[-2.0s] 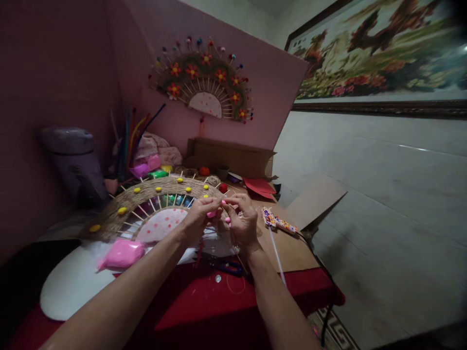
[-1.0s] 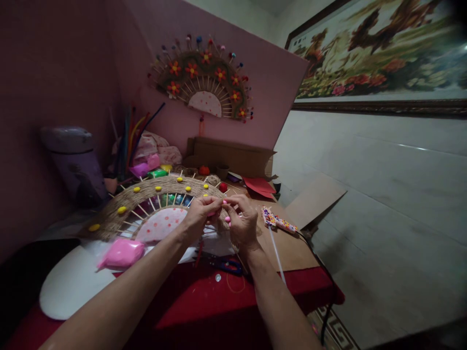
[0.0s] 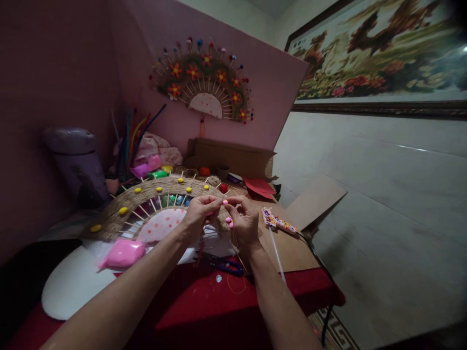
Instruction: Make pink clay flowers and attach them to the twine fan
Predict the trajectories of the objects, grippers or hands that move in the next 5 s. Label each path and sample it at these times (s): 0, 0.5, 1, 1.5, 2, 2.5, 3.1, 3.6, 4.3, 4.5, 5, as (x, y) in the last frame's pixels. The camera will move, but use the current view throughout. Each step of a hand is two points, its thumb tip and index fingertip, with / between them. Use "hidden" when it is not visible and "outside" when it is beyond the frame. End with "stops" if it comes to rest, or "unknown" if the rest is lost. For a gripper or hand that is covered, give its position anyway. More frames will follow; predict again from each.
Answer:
left hand: (224, 201)/(220, 208) (210, 202)/(209, 206) (212, 205)/(211, 206) (217, 208)/(212, 208) stops
right hand: (224, 204)/(225, 203) (235, 197)/(235, 199) (231, 200)/(232, 201) (230, 201)/(231, 201) (229, 202)/(231, 201) (234, 202)/(231, 199) (235, 207)/(230, 201) (236, 204)/(231, 200) (233, 203)/(229, 199) (229, 213)/(226, 204) (235, 206)/(230, 201)

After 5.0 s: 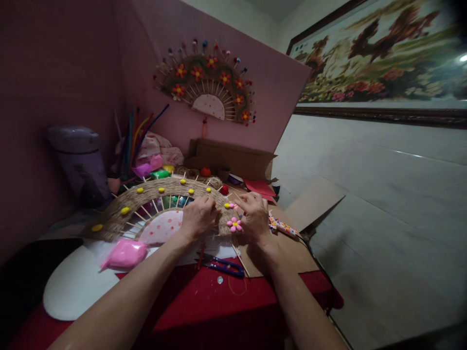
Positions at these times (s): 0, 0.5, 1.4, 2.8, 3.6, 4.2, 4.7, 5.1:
pink clay lump: hidden hidden hidden (208, 197) (223, 204) (224, 201) (222, 200) (224, 204)
right hand: (236, 208)/(232, 203) (240, 206)/(231, 205) (228, 204)/(229, 205) (234, 195)/(230, 196) (223, 204)/(220, 201) (239, 195)/(231, 192) (231, 201)/(226, 198) (225, 204)/(222, 203)

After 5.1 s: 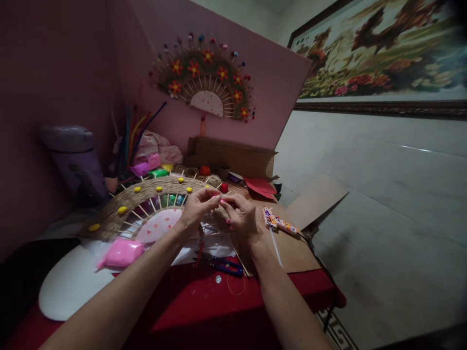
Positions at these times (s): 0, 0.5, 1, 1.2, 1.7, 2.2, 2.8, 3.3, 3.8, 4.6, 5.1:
pink clay lump: (222, 202) (220, 204) (208, 198) (212, 205) (209, 210) (209, 211) (209, 211) (209, 213) (210, 213) (210, 213) (208, 208)
small pink clay petal: hidden hidden (229, 197) (225, 198) (226, 196) (222, 199) (222, 202) (222, 201) (223, 203) (221, 203) (218, 203)
left hand: (223, 198)/(220, 196) (221, 205)/(217, 201) (212, 192)/(212, 191) (220, 193)/(220, 201) (226, 199)/(218, 207) (225, 197)/(218, 205) (224, 196)/(218, 208) (225, 197)/(218, 209) (225, 198)/(219, 208) (225, 201)/(218, 208) (217, 199)/(219, 193)
right hand: (222, 203)/(220, 201) (221, 206)/(219, 209) (233, 196)/(229, 197) (227, 199)/(227, 198) (229, 198)/(226, 193) (222, 202)/(220, 194) (221, 203)/(219, 199) (222, 202)/(221, 200) (222, 203)/(220, 201) stops

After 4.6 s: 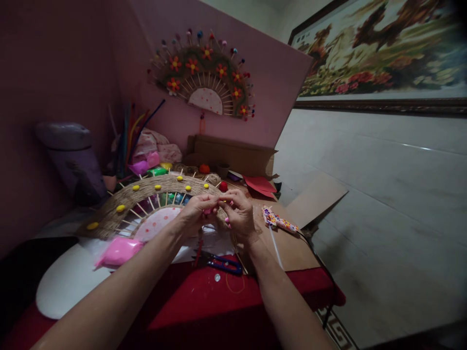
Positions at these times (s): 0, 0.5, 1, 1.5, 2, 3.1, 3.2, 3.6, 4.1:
left hand: (224, 199)/(217, 206) (215, 197)/(218, 191) (216, 198)/(218, 190) (218, 201)/(217, 189) (217, 199)/(215, 188) (214, 199)/(214, 190) (213, 199)/(214, 189) (212, 198)/(215, 187) (216, 190)/(219, 195)

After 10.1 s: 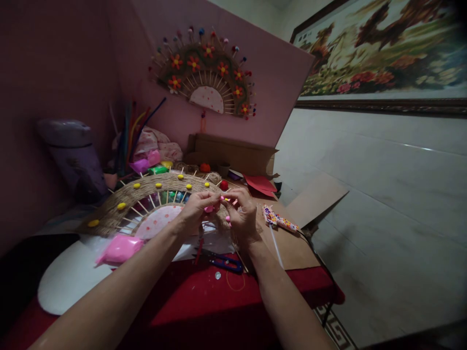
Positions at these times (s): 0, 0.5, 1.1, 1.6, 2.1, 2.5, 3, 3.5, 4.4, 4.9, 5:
small pink clay petal: (222, 198) (223, 198) (228, 189) (229, 193) stops
left hand: (224, 195)/(220, 203) (223, 194)/(219, 203) (218, 200)/(219, 201) (211, 209)/(217, 205) stops
right hand: (224, 199)/(223, 198) (224, 199)/(222, 197) (227, 188)/(228, 189) (234, 196)/(228, 194) (231, 197)/(227, 197) (230, 195)/(227, 197) (233, 198)/(224, 194) (234, 197)/(226, 197) (231, 199)/(224, 200) (231, 189)/(231, 190) (229, 189)/(231, 190)

